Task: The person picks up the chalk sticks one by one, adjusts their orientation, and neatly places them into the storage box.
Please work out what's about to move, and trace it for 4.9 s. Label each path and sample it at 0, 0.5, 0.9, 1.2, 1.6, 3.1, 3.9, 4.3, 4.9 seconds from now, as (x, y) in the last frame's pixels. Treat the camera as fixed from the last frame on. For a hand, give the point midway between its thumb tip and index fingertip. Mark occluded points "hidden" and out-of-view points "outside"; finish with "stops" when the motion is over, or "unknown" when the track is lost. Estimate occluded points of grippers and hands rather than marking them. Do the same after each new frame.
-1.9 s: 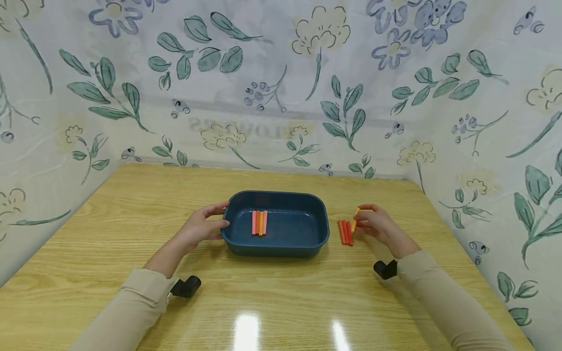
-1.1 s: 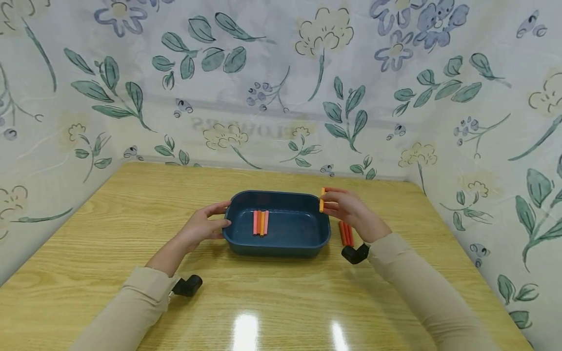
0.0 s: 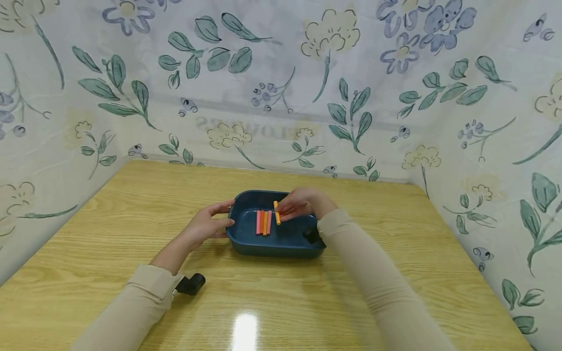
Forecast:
red chalk stick: (353, 235) (353, 235) (353, 235) (353, 235) (353, 235) (357, 226) (333, 204) (313, 196) (285, 198)
right hand: (261, 209) (259, 217) (264, 206) (273, 197) (308, 202) (342, 219) (320, 197) (299, 189) (270, 196)

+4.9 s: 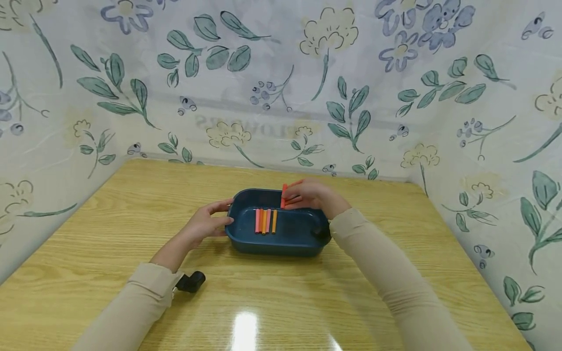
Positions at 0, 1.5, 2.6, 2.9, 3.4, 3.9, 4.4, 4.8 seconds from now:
red chalk stick: (284, 196) (278, 222) stops
red chalk stick: (348, 232) (348, 232) (348, 232) (348, 232) (351, 230) (341, 213) (316, 197) (295, 196)
right hand: (269, 194) (283, 194) (334, 222) (332, 228) (336, 221) (327, 205) (303, 190) (282, 190)

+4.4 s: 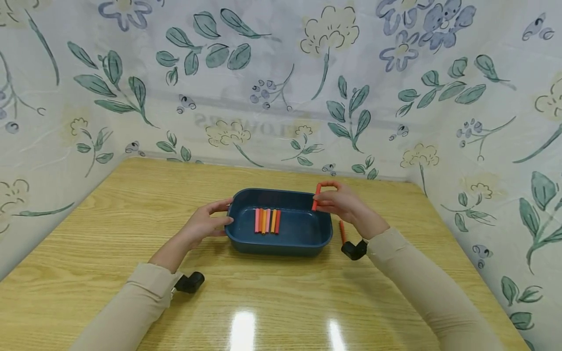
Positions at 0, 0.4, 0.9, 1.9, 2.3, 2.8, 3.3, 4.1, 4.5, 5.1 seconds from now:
red chalk stick: (316, 197) (295, 195) (284, 214) (288, 223) stops
orange chalk stick: (342, 232) (342, 232) (342, 232) (342, 232) (342, 232) (342, 232) (346, 227) (319, 193) (297, 198) (293, 223)
right hand: (303, 190) (282, 189) (269, 213) (294, 190) (324, 207) (327, 225) (328, 217) (303, 187) (281, 194) (278, 220)

